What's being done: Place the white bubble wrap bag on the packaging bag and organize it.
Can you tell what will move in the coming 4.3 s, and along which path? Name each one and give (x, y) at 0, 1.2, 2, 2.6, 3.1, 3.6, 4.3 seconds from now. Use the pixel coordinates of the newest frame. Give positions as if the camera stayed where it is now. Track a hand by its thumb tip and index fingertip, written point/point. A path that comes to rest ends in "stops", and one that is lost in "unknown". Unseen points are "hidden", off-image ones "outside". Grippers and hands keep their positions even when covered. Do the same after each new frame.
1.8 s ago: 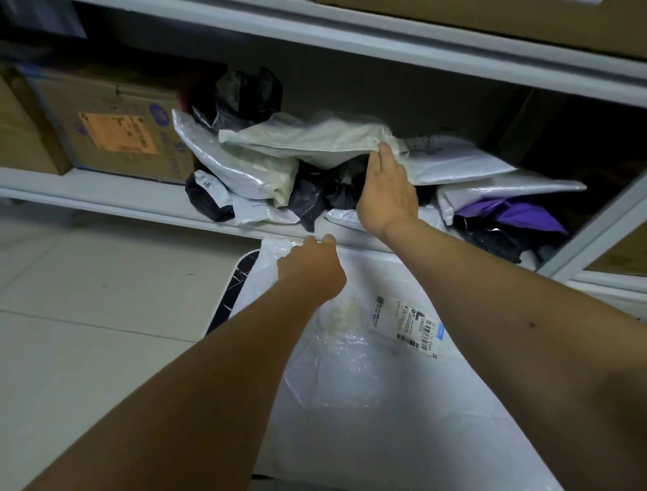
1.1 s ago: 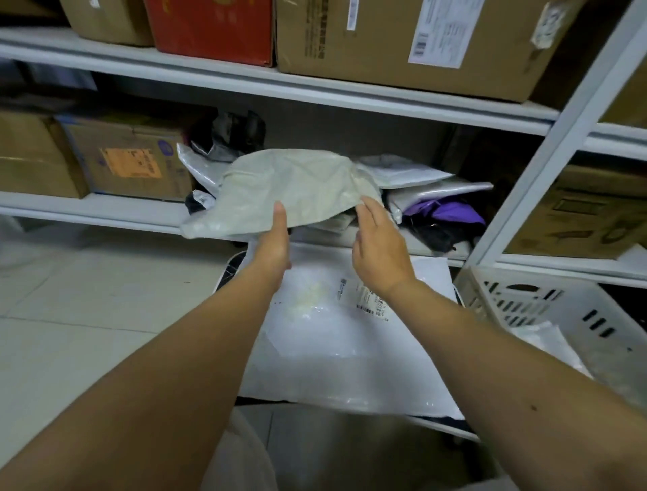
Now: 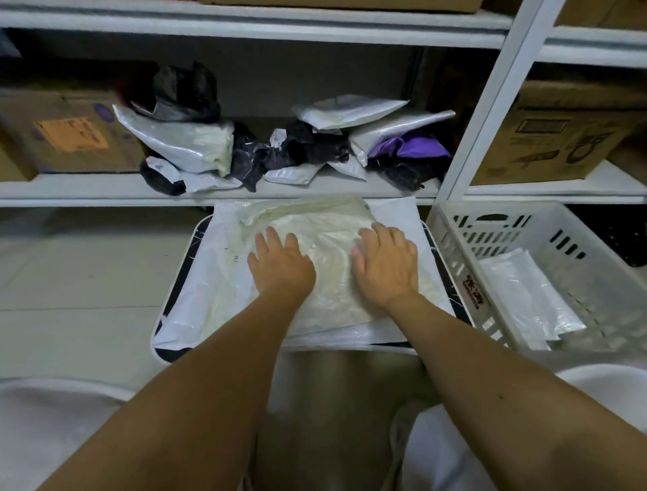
left hand: (301, 250)/(288, 232) (321, 250)/(314, 227) (310, 236)/(304, 214) (264, 225)/(271, 228) (250, 255)/(242, 260) (241, 252)/(230, 249) (286, 270)/(275, 250)
right hand: (356, 245)/(361, 234) (331, 246)/(338, 225) (313, 225)/(314, 214) (340, 232)/(353, 222) (234, 345)/(240, 326) (235, 344)/(246, 345) (299, 286)/(302, 265)

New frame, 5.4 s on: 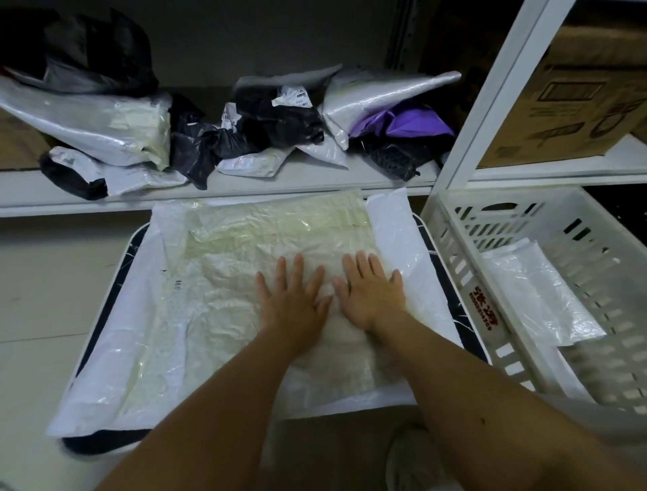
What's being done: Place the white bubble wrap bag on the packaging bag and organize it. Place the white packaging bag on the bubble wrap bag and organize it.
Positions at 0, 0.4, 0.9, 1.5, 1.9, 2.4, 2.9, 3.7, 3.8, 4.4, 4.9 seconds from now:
pale greenish-white padded bag: (283, 296) (289, 296) (290, 302) (297, 297) stops
white bubble mailer with black logo: (288, 79) (288, 79) (288, 79) (288, 79) (288, 79) (286, 62) (283, 38) (294, 226) (293, 242) (279, 281) (285, 290)
left hand: (330, 291)/(320, 260) (267, 276)/(250, 250) (262, 292)/(243, 269) (189, 197)/(190, 210) (202, 178)/(208, 185) (214, 176)/(222, 175) (216, 175)/(225, 166) (266, 303)/(264, 295) (268, 326)/(263, 318) (259, 319)/(242, 283) (276, 335)/(263, 310)
right hand: (338, 275)/(349, 250) (332, 270)/(362, 252) (289, 303)/(301, 276) (239, 115)/(250, 112) (235, 87)/(251, 92) (243, 53)/(255, 30) (259, 29)/outside (313, 389)/(300, 353) (319, 395)/(317, 380) (298, 357)/(308, 319) (282, 367)/(287, 346)

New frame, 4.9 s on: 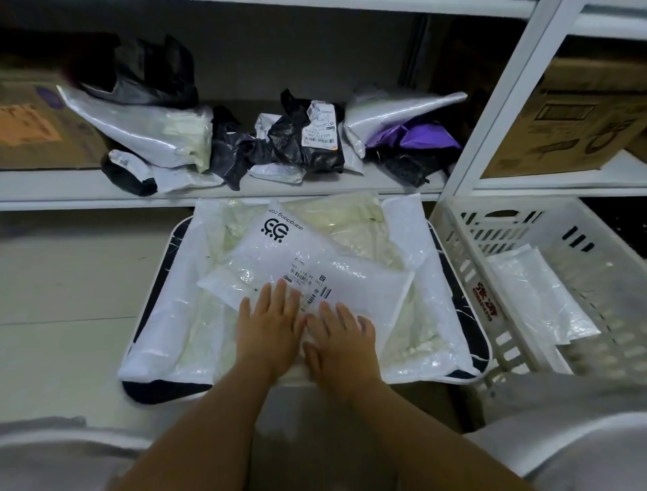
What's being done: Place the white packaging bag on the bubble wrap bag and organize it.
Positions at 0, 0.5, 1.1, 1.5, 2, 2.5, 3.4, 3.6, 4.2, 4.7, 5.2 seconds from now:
large white plastic mailer: (305, 283) (305, 283) (305, 283) (305, 283) (305, 283) (305, 283) (312, 291) (310, 292) (302, 331) (334, 281) (540, 239)
pale greenish-white padded bag: (315, 280) (315, 280) (315, 280) (315, 280) (315, 280) (315, 280) (317, 294) (316, 296) (305, 328) (339, 288) (522, 243)
white bubble mailer with black logo: (306, 281) (307, 290) (306, 295) (305, 299) (305, 295) (306, 284) (313, 284) (313, 285) (300, 294) (331, 233) (499, 191)
left hand: (303, 314)/(290, 295) (311, 283)/(311, 253) (312, 269)/(300, 242) (306, 257)/(294, 231) (287, 268)/(263, 242) (227, 270)/(211, 276) (194, 282)/(152, 294) (188, 296)/(176, 302) (169, 303)/(168, 298) (168, 243)/(165, 227) (442, 127)/(444, 124)
right hand: (308, 341)/(312, 324) (313, 299)/(317, 269) (315, 284)/(334, 257) (311, 265)/(319, 243) (330, 271)/(334, 245) (382, 286)/(404, 264) (415, 280)/(444, 285) (427, 283)/(435, 289) (415, 288)/(416, 284) (515, 229)/(516, 205) outside

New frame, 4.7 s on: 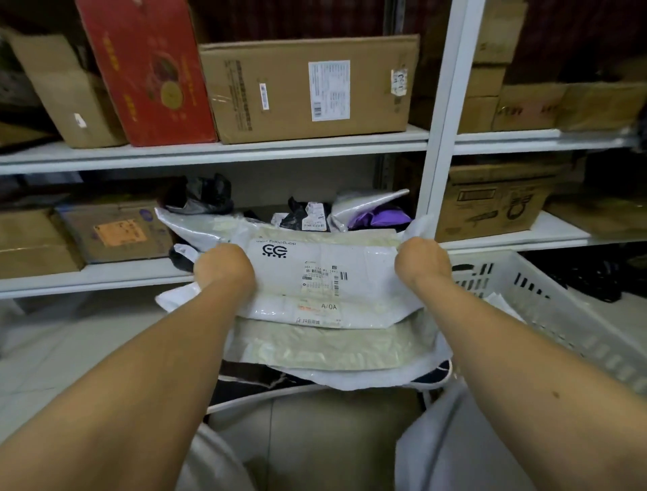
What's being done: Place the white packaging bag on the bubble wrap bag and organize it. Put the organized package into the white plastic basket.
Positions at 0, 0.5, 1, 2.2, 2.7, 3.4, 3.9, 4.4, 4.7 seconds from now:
large white plastic mailer: (318, 299) (432, 262) (507, 292) (489, 352) (488, 352) (488, 353) (487, 353) (490, 357) (493, 352)
pale greenish-white padded bag: (323, 306) (429, 268) (493, 290) (501, 357) (500, 357) (499, 356) (499, 356) (501, 361) (504, 355)
white bubble mailer with black logo: (321, 280) (434, 243) (499, 276) (497, 354) (497, 353) (497, 353) (496, 354) (500, 361) (503, 356)
left hand: (229, 275)/(226, 269) (360, 210)/(363, 209) (463, 214)/(467, 215) (478, 313)/(473, 306) unknown
right hand: (410, 256)/(415, 246) (536, 235)/(536, 233) (561, 292)/(559, 292) unknown

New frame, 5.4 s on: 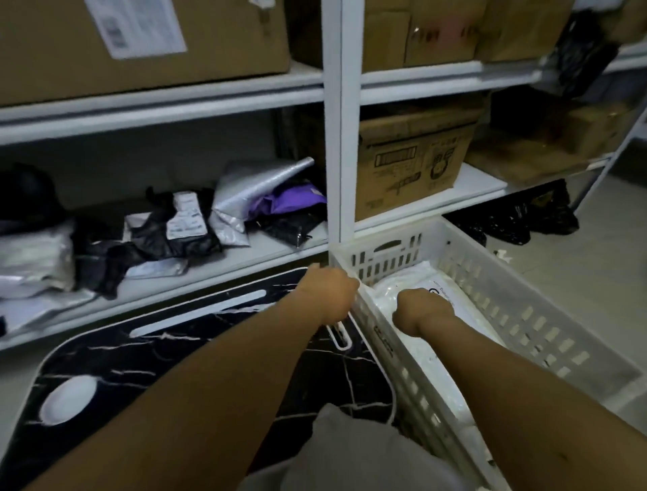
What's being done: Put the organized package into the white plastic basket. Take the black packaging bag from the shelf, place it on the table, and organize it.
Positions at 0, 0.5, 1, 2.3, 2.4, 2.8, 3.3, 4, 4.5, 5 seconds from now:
black plastic mailer with white label: (177, 225) (177, 225) (177, 225) (194, 375) (187, 391) (199, 380) (204, 379) (212, 381) (216, 382) (210, 385)
left hand: (349, 293)/(349, 287) (169, 319)/(172, 314) (109, 314)/(115, 315) (121, 437)/(131, 413) (117, 449)/(125, 430) (163, 407)/(159, 358) (201, 456)/(192, 406) (202, 424)/(196, 383) (192, 373)/(191, 357) (235, 369)/(221, 340)
right hand: (402, 313)/(401, 311) (254, 299)/(259, 292) (174, 282)/(149, 263) outside/(157, 441) outside/(137, 482) (207, 402)/(205, 363) (188, 437)/(193, 394) (198, 417)/(205, 373) (239, 369)/(270, 363) (250, 383)/(263, 381)

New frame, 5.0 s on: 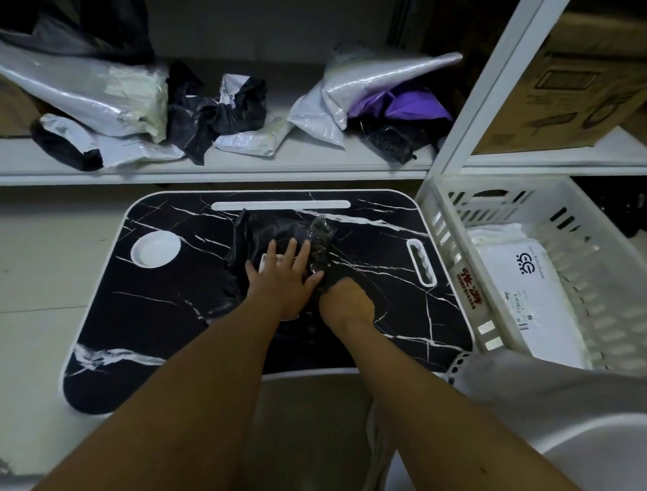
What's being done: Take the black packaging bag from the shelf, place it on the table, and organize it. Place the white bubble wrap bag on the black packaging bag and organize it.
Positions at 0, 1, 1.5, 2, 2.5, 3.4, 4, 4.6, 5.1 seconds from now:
black plastic mailer with white label: (285, 278) (281, 284) (271, 289) (255, 308) (266, 310) (280, 300) (288, 300) (284, 292) (284, 292)
left hand: (320, 271)/(307, 239) (300, 305)/(294, 256) (238, 277)/(204, 277) (184, 261)/(192, 271) (206, 267)/(197, 268) (268, 284)/(252, 258) (278, 301)/(257, 271) (280, 220)/(269, 198) (323, 110)/(317, 94)
right hand: (331, 289)/(340, 291) (299, 282)/(300, 258) (259, 280)/(258, 259) (267, 278)/(284, 257) (310, 253)/(323, 240) (270, 279)/(289, 249) (304, 275)/(320, 256) (341, 200)/(351, 198) (398, 82)/(412, 59)

